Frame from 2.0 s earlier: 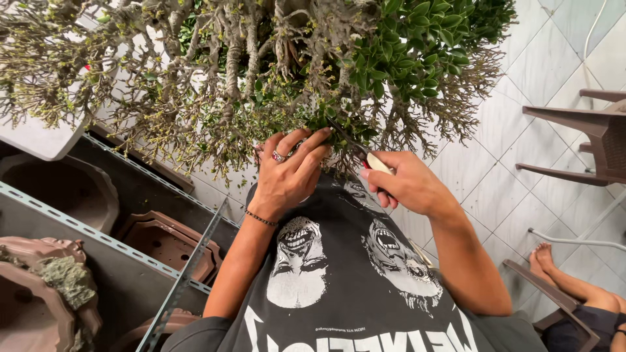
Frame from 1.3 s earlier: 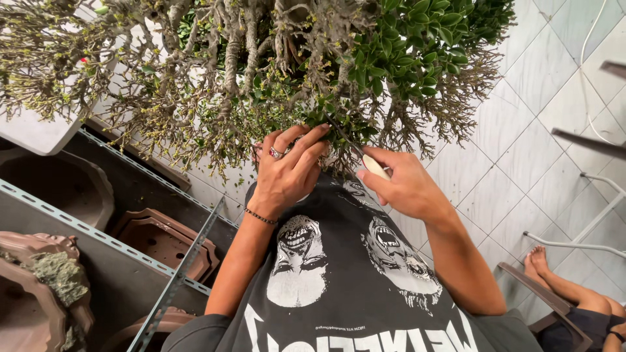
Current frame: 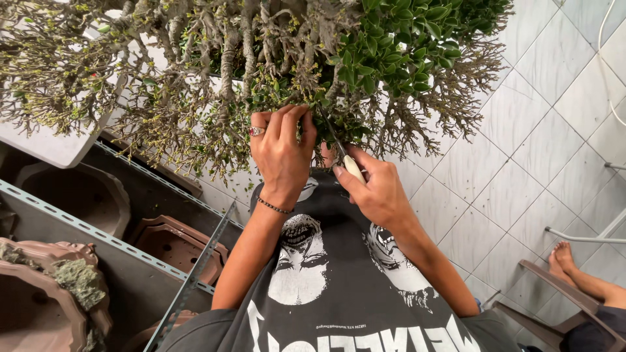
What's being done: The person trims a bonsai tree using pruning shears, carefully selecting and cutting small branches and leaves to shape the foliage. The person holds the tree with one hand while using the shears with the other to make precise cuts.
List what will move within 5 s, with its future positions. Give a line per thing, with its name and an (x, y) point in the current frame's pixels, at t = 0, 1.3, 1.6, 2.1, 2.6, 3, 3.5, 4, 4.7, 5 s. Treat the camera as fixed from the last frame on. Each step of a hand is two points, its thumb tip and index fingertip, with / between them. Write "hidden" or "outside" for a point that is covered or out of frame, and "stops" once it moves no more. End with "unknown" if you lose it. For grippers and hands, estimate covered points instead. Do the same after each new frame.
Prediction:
pruning shears with red and white handles: (344, 157) (368, 153) (356, 149) (356, 148) (367, 166) (393, 162) (359, 133) (354, 134) (332, 124) (323, 114)
left hand: (306, 112)/(307, 107) (305, 113)/(307, 108) (306, 112)/(309, 108) (308, 114)/(309, 109) (302, 132)/(305, 128) (278, 173)/(285, 171) (316, 168)/(334, 119) (316, 166)/(334, 113) (317, 168)/(309, 105) (310, 163)/(298, 100)
right hand: (339, 171)/(339, 153) (368, 174)/(358, 158) (353, 168)/(346, 160) (353, 166)/(346, 162) (364, 186)/(363, 161) (392, 179)/(401, 141) (353, 147)/(365, 121) (351, 150)/(362, 130) (347, 135)/(343, 96) (334, 133)/(335, 96)

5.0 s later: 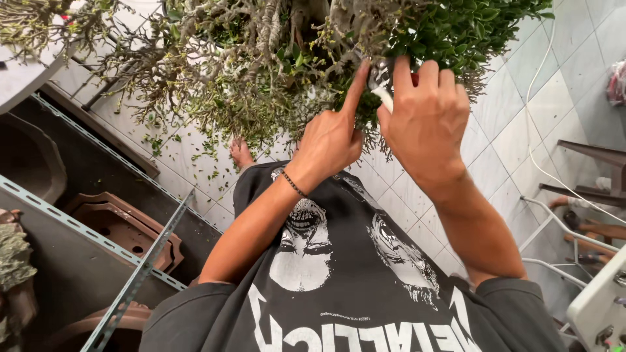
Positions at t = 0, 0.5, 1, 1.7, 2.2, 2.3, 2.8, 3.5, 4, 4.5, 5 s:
pruning shears with red and white handles: (381, 82) (389, 78) (392, 179) (427, 119) (423, 111) (423, 110) (423, 124) (423, 109) (418, 96) (421, 100) (416, 111)
left hand: (350, 133)/(361, 62) (350, 134)/(362, 67) (358, 113)/(350, 109) (385, 112)/(362, 100) (377, 114)/(356, 103) (378, 114)/(357, 102) (371, 99)/(349, 76) (349, 98)/(340, 78) (343, 103)/(336, 78) (344, 102)/(335, 79) (354, 104)/(334, 87)
right hand: (384, 105)/(404, 63) (394, 97)/(411, 44) (396, 195)/(402, 160) (440, 124)/(446, 98) (443, 109)/(438, 89) (444, 107)/(438, 89) (444, 123)/(436, 101) (442, 120)/(437, 88) (438, 103)/(425, 76) (430, 111)/(431, 77) (428, 114)/(429, 88)

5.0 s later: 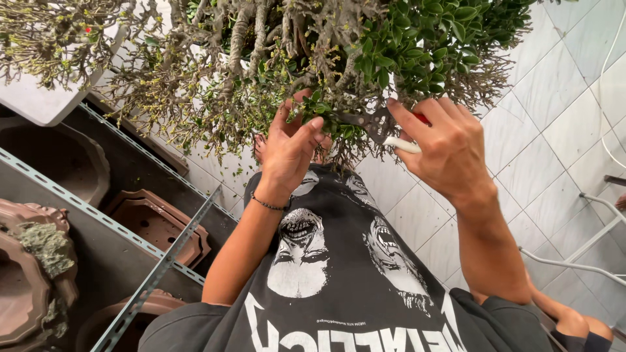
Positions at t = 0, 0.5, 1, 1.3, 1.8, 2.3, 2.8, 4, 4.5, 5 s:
pruning shears with red and white handles: (382, 127) (380, 128) (374, 126) (375, 125) (382, 128) (372, 127) (374, 129) (368, 151) (366, 153) (363, 144)
left hand: (319, 121)/(300, 103) (322, 129)/(304, 91) (325, 126)/(305, 90) (324, 126)/(303, 88) (325, 126)/(308, 89) (324, 127)/(308, 93) (326, 128)/(312, 99) (310, 113)/(307, 114) (311, 113)/(307, 111) (311, 117)/(312, 111)
right hand: (398, 128)/(392, 103) (400, 134)/(391, 112) (404, 119)/(386, 106) (401, 121)/(387, 105) (415, 117)/(390, 104) (413, 117)/(380, 106) (397, 119)/(381, 109) (378, 165)/(378, 133) (374, 164)/(371, 135) (374, 161)/(375, 129)

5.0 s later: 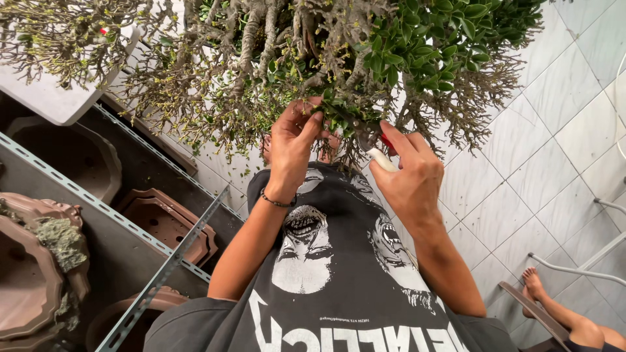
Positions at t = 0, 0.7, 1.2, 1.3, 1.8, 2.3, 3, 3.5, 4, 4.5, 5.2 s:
pruning shears with red and white handles: (371, 141) (374, 139) (371, 136) (370, 136) (373, 153) (355, 171) (337, 157) (334, 158) (343, 166) (350, 169) (355, 168)
left hand: (319, 114)/(320, 108) (323, 113)/(324, 103) (320, 113)/(322, 102) (323, 115)/(325, 103) (317, 115)/(317, 104) (315, 111)/(313, 106) (311, 103)/(313, 102) (311, 104)/(312, 103) (320, 119)/(312, 104) (307, 110)/(311, 103) (328, 127)/(318, 111)
right hand: (381, 158)/(383, 125) (386, 156)/(389, 121) (390, 152)/(387, 120) (389, 151)/(386, 118) (373, 160)/(359, 162) (349, 181)/(353, 173) (329, 161)/(336, 149) (328, 160)/(336, 148) (335, 172)/(346, 158) (343, 179)/(346, 169) (349, 174)/(357, 161)

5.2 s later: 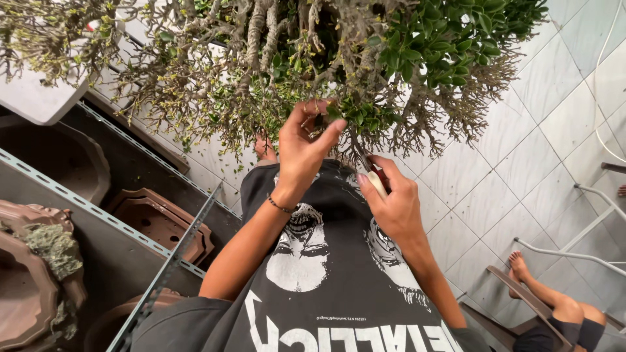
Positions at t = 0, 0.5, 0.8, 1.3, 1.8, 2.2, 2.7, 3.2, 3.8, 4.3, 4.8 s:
pruning shears with red and white handles: (368, 166) (351, 173) (339, 167) (337, 169) (348, 166) (357, 162) (365, 159) (357, 161) (358, 160) (351, 164) (349, 169)
left hand: (341, 125)/(329, 109) (331, 116)/(332, 108) (331, 118)/(331, 105) (323, 113)/(326, 105) (323, 111)/(324, 103) (320, 110)/(322, 102) (324, 115)/(326, 103) (323, 118)/(328, 107) (324, 112)/(325, 102) (328, 111)/(328, 103) (321, 116)/(323, 110)
right hand: (363, 172)/(370, 159) (340, 178)/(344, 170) (329, 171)/(331, 168) (327, 173)/(328, 172) (340, 171)/(340, 167) (350, 166)/(351, 159) (358, 167)/(362, 158) (355, 169)/(348, 171) (350, 168)/(360, 157) (344, 169)/(352, 161) (340, 177)/(352, 164)

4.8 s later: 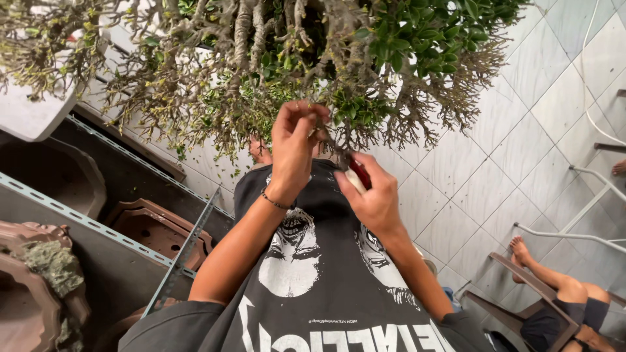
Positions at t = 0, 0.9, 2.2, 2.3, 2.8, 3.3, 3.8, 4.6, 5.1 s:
pruning shears with red and white handles: (346, 163) (413, 152) (418, 139) (416, 135) (418, 135) (412, 148) (411, 146) (431, 145) (424, 145)
left hand: (314, 112)/(316, 106) (369, 112)/(354, 107) (375, 116)/(355, 107) (377, 116)/(357, 107) (379, 115)/(359, 108) (372, 115)/(355, 109) (377, 115)/(360, 108) (373, 121)/(359, 108) (377, 118)/(391, 109)
right hand: (337, 172)/(349, 158) (414, 163)/(430, 139) (422, 151)/(428, 122) (419, 149)/(425, 119) (420, 142)/(424, 121) (412, 161)/(403, 152) (413, 158)/(403, 149) (429, 158)/(437, 131) (429, 155)/(438, 127)

